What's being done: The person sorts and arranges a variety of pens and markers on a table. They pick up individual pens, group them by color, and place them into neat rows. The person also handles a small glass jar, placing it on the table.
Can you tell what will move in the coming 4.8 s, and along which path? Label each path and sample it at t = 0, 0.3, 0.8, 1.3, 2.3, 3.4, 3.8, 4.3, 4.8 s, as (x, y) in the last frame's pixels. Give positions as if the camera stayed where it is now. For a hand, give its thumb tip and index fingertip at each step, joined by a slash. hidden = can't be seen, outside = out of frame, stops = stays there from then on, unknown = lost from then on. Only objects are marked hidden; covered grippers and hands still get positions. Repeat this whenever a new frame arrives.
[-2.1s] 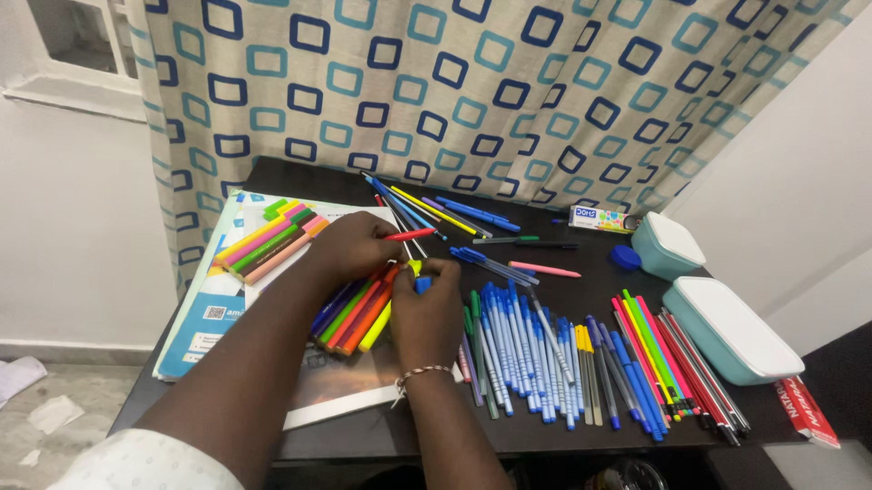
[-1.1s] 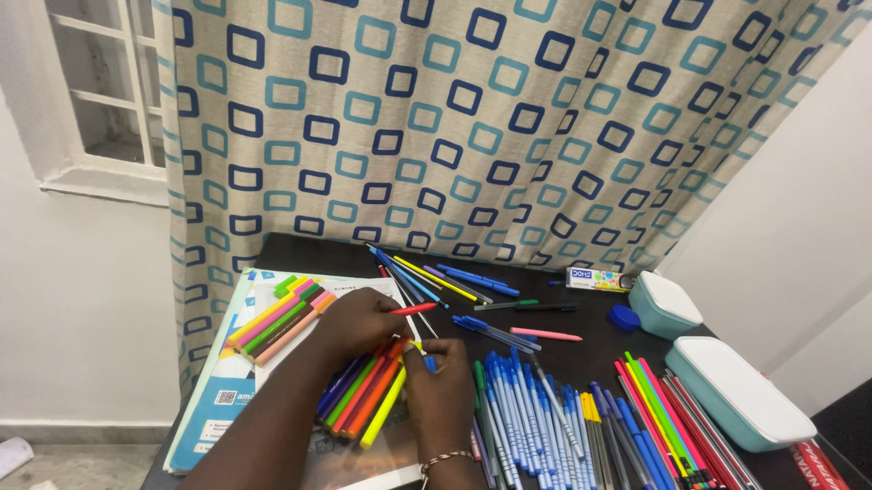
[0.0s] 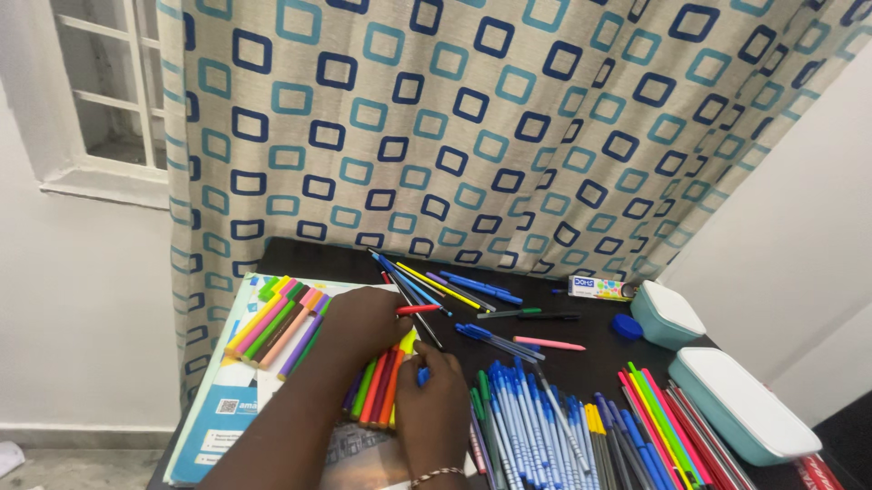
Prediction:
red pen: (417, 309) (412, 292) (410, 275) (409, 286) (412, 290) (415, 293) (417, 284) (437, 263) (439, 262)
neon yellow marker: (406, 348) (404, 340) (399, 355) (400, 347) (398, 376) stops
blue pen cap: (422, 376) (426, 375) (435, 377) hidden hidden hidden hidden (550, 313) (507, 348)
clear pen with dark blue cap: (560, 290) (560, 290) (560, 290) (560, 290) (560, 290) (542, 272) (534, 264) (500, 259) (467, 308)
left hand: (407, 326)/(400, 317) (402, 309)/(392, 305) (402, 288)/(391, 289) (403, 303)/(390, 297) (402, 303)/(393, 299) (405, 305)/(395, 305) (405, 299)/(397, 296) (440, 279)/(432, 269) (472, 278)/(468, 283)
right hand: (412, 360)/(420, 347) (413, 363)/(416, 349) (419, 360)/(421, 352) (396, 395)/(398, 351) (457, 309)/(451, 303) (546, 282)/(542, 284) (532, 249)/(527, 238) (546, 280)/(541, 278) (480, 330)/(478, 338)

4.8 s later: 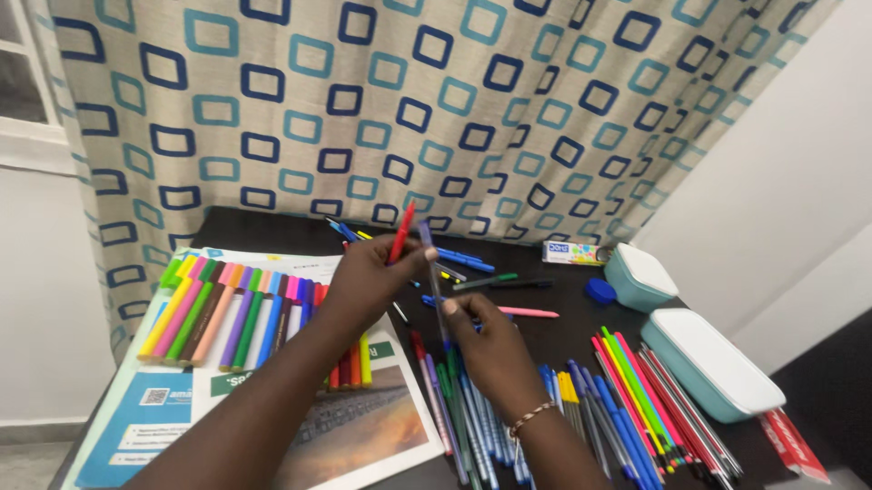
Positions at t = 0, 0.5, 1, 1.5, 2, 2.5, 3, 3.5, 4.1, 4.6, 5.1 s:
red pen: (402, 233) (438, 270) (437, 275) (426, 269) (427, 268) (425, 274) (420, 263) (447, 205) (433, 233) (392, 211) (376, 211)
pink pen: (527, 312) (527, 312) (527, 312) (527, 312) (527, 312) (527, 312) (510, 307) (495, 307) (476, 266) (454, 245) (438, 235)
blue pen cap: (478, 324) (554, 346) (628, 421) (630, 416) (627, 400) hidden hidden hidden (501, 318) (501, 318) (493, 302)
clear pen with dark blue cap: (435, 283) (520, 317) (614, 398) (599, 411) (599, 411) hidden hidden hidden hidden hidden hidden
left hand: (438, 250)/(435, 255) (458, 298)/(454, 305) (456, 305)/(443, 308) (451, 299)/(436, 308) (453, 295)/(437, 308) (451, 291)/(431, 316) (446, 281)/(436, 301) (474, 222)/(464, 240) (459, 250)/(454, 250) (421, 228)/(418, 239) (405, 222)/(405, 232)
right hand: (449, 307)/(448, 315) (528, 334)/(534, 326) (613, 416)/(621, 412) (606, 418)/(619, 414) (601, 407)/(612, 406) (554, 320)/(542, 314) (544, 320)/(537, 317) (518, 309)/(521, 300) (496, 272)/(496, 270) (500, 281)/(505, 276) (495, 308)/(500, 303)

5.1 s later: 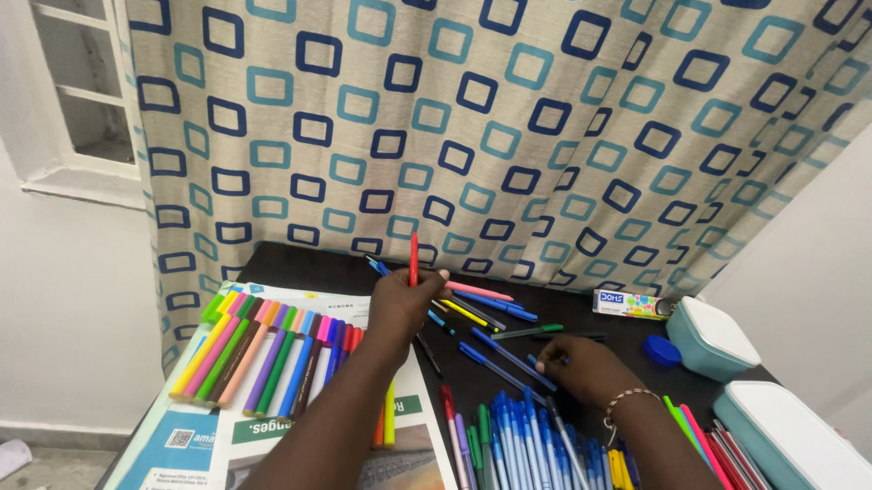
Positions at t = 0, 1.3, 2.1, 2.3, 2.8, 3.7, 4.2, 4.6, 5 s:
red pen: (414, 261) (396, 260) (383, 260) (386, 257) (392, 257) (408, 258) stops
pink pen: (477, 290) (459, 259) (451, 250) (455, 249) (466, 255) (475, 272) (474, 272) (477, 273) (481, 277)
pen with lavender cap: (477, 312) (477, 312) (460, 297) (475, 293) (567, 346) (561, 379) stops
black pen: (575, 335) (575, 335) (575, 335) (575, 335) (575, 335) (554, 341) (542, 344) (544, 350) (556, 364)
left hand: (444, 274)/(443, 283) (430, 273)/(430, 276) (418, 269)/(419, 272) (422, 267)/(425, 271) (428, 269)/(430, 276) (437, 278)/(438, 278) stops
right hand: (539, 370)/(545, 363) (530, 315)/(531, 299) (491, 320)/(494, 311) (506, 322)/(512, 316) (601, 370)/(603, 361) (569, 340)/(561, 328) (564, 343)/(558, 333) (565, 350)/(565, 343) (571, 360)/(577, 358)

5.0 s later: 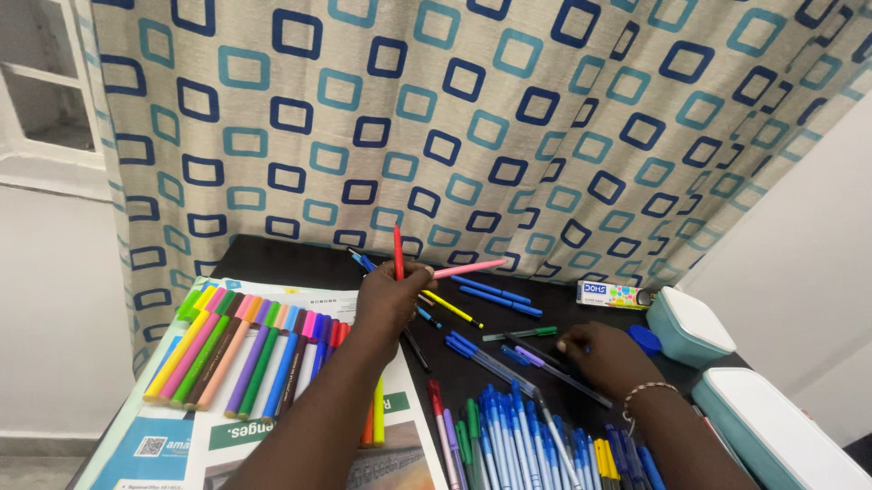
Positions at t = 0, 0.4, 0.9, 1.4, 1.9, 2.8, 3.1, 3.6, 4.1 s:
green-capped pen: (519, 333) (519, 333) (519, 332) (520, 371) (479, 443) stops
right hand: (556, 350)/(561, 347) (566, 347)/(563, 341) (552, 338)/(550, 327) (547, 346)/(533, 335) (503, 397)/(479, 388) (568, 369)/(567, 358) (561, 370)/(560, 360) (557, 366)/(555, 364) (552, 358)/(558, 356)

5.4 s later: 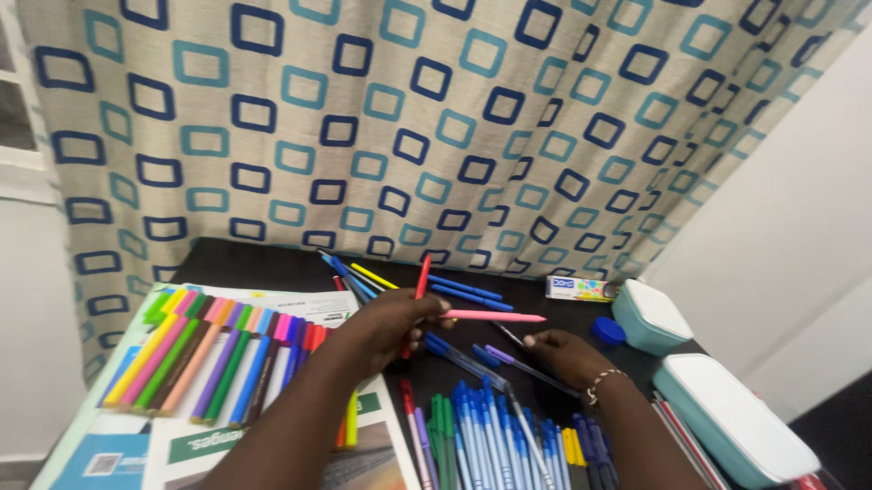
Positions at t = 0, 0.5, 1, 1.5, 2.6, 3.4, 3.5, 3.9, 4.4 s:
red pen: (421, 283) (422, 294) (423, 296) (421, 283) (285, 234) (218, 253) (221, 250) (260, 240) (317, 234)
pink pen: (493, 316) (488, 327) (488, 331) (492, 314) (347, 224) (304, 287) (309, 291) (331, 301) (354, 314)
blue-capped ballpoint pen: (349, 279) (349, 279) (349, 279) (349, 279) (349, 279) (349, 279) (349, 279) (328, 254) (425, 279)
left hand: (445, 306)/(447, 322) (446, 314)/(445, 330) (450, 317)/(445, 326) (447, 301)/(437, 304) (301, 210)/(306, 232) (249, 231)/(260, 245) (254, 231)/(265, 244) (298, 229)/(302, 244) (352, 238)/(352, 247)
right hand: (527, 344)/(530, 351) (548, 334)/(534, 345) (552, 333)/(537, 343) (553, 333)/(538, 342) (542, 331)/(530, 338) (398, 281)/(402, 279) (371, 275)/(376, 272) (346, 286)/(368, 286) (420, 283)/(438, 288)

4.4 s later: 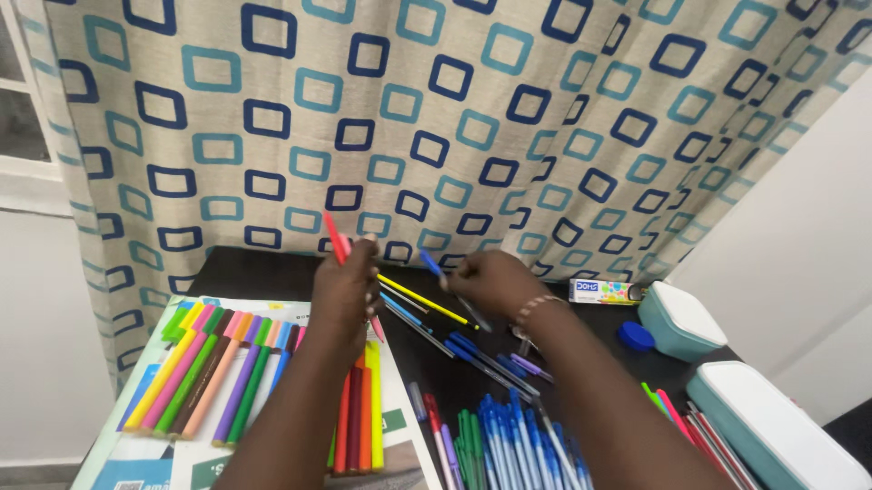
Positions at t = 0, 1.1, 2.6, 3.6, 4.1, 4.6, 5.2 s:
red pen: (335, 240) (309, 242) (301, 249) (602, 304) (640, 360) (687, 402) (686, 400)
pink pen: (375, 323) (367, 314) (373, 309) (611, 322) (642, 372) hidden hidden
blue-capped ballpoint pen: (454, 289) (460, 350) (467, 360) stops
yellow pencil: (424, 301) (424, 301) (408, 287) (709, 438) outside outside outside
light blue pencil: (402, 312) (402, 312) (401, 283) (713, 376) (764, 466) (794, 475) outside
left hand: (371, 243)/(371, 253) (350, 241)/(346, 252) (346, 241)/(347, 249) (646, 343)/(615, 357) (665, 406)/(652, 413) (700, 464)/(656, 441) (689, 451)/(652, 416)
right hand: (441, 288)/(459, 292) (427, 319)/(432, 314) (438, 303)/(438, 290) (662, 432)/(655, 418) outside (735, 480)/outside outside

